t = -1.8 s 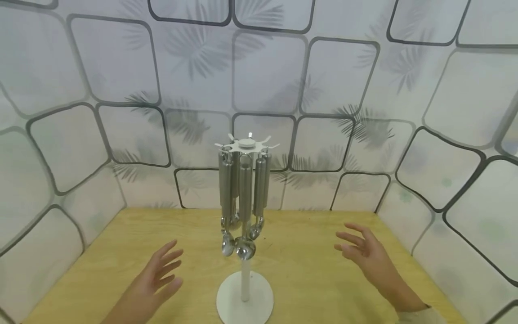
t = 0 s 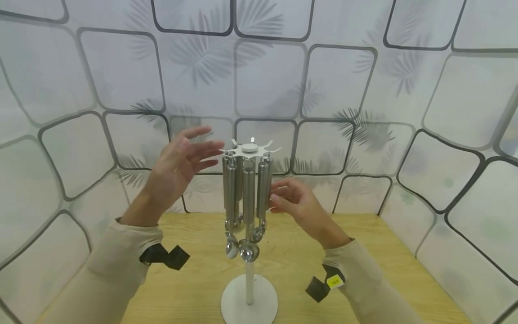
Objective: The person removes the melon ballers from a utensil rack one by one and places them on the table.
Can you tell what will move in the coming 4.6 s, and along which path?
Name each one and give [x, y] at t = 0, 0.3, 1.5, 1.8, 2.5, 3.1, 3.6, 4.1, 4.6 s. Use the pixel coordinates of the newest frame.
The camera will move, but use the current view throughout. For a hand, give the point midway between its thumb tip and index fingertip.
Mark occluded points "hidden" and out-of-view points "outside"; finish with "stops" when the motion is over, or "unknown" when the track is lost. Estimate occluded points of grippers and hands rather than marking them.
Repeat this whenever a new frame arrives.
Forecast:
steel melon baller with small oval scoop: [270, 187] [268, 189] [282, 181] [297, 189] [318, 213] [327, 238] [327, 254] [327, 266] [327, 273]
right hand: [270, 194] [265, 197] [283, 187] [296, 189] [315, 210] [321, 232] [323, 246] [324, 258] [324, 264]

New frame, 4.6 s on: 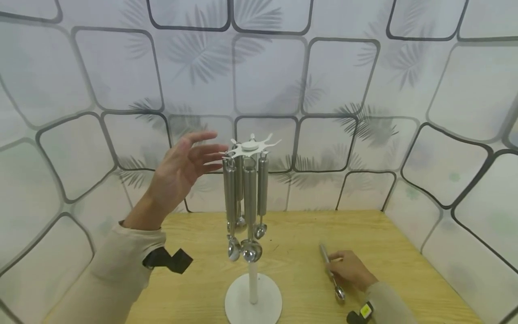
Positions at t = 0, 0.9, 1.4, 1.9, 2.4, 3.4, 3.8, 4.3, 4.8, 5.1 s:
steel melon baller with small round scoop: [262, 195] [262, 195] [262, 195] [262, 195] [262, 195] [258, 199] [253, 202] [257, 202] [264, 195] [264, 195]
steel melon baller with large round scoop: [250, 207] [250, 207] [250, 207] [250, 207] [250, 207] [243, 210] [236, 210] [241, 211] [252, 208] [252, 208]
left hand: [204, 138] [196, 143] [194, 144] [195, 145] [198, 144] [204, 144] [208, 142] [206, 140] [198, 144] [199, 144]
right hand: [327, 263] [325, 265] [325, 265] [324, 243] [306, 217] [273, 202] [264, 202] stops

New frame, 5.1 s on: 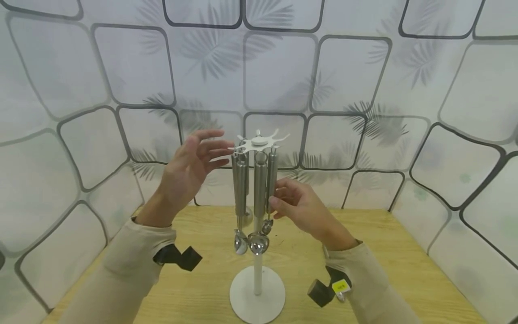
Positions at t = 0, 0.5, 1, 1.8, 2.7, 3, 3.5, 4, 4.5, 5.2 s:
steel melon baller with small round scoop: [271, 190] [274, 190] [282, 188] [302, 196] [333, 217] [340, 224] [347, 240] [348, 254] [346, 263] [344, 268]
right hand: [269, 196] [273, 195] [279, 194] [300, 199] [331, 216] [338, 223] [343, 236] [346, 250] [344, 259] [342, 265]

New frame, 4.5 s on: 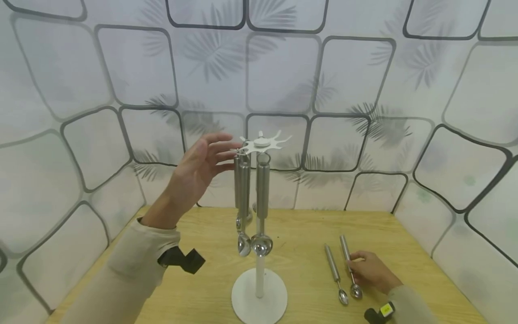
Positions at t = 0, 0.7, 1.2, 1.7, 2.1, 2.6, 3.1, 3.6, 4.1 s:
right hand: [347, 261] [345, 267] [345, 260] [334, 229] [318, 216] [299, 209] [285, 207] [274, 207] [258, 214]

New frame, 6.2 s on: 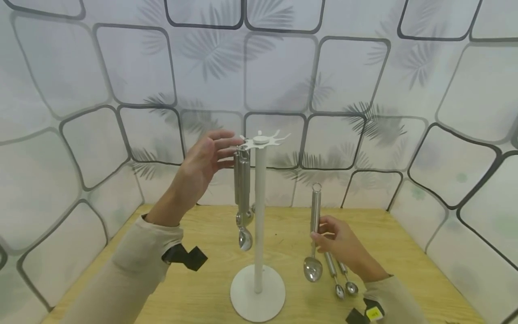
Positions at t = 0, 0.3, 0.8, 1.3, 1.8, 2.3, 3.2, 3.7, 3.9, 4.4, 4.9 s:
steel melon baller with large round scoop: [315, 231] [322, 234] [339, 237] [348, 242] [358, 250] [357, 257] [355, 263] stops
right hand: [312, 230] [319, 230] [336, 231] [346, 236] [356, 243] [355, 252] [352, 258] [354, 258] [357, 251] [337, 222] [317, 201]

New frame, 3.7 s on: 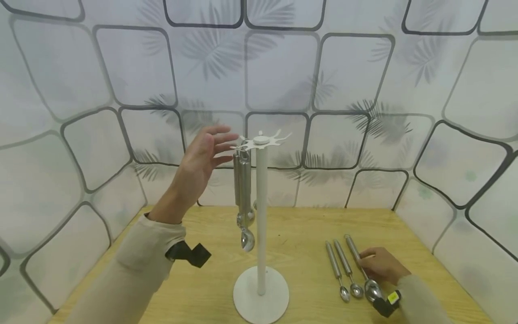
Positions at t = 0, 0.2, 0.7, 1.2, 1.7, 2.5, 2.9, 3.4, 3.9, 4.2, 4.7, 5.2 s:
steel melon baller with large scoop: [246, 199] [246, 199] [246, 199] [246, 199] [252, 201] [269, 203] [274, 204] [278, 204] [297, 206] [313, 216] [346, 228] [372, 242]
left hand: [225, 132] [228, 130] [234, 126] [232, 127] [221, 131] [215, 143] [215, 149] [218, 141] [222, 133] stops
right hand: [359, 260] [361, 252] [341, 223] [320, 202] [296, 196] [274, 197] [266, 207] [271, 209] [293, 209] [308, 211] [342, 215] [365, 228]

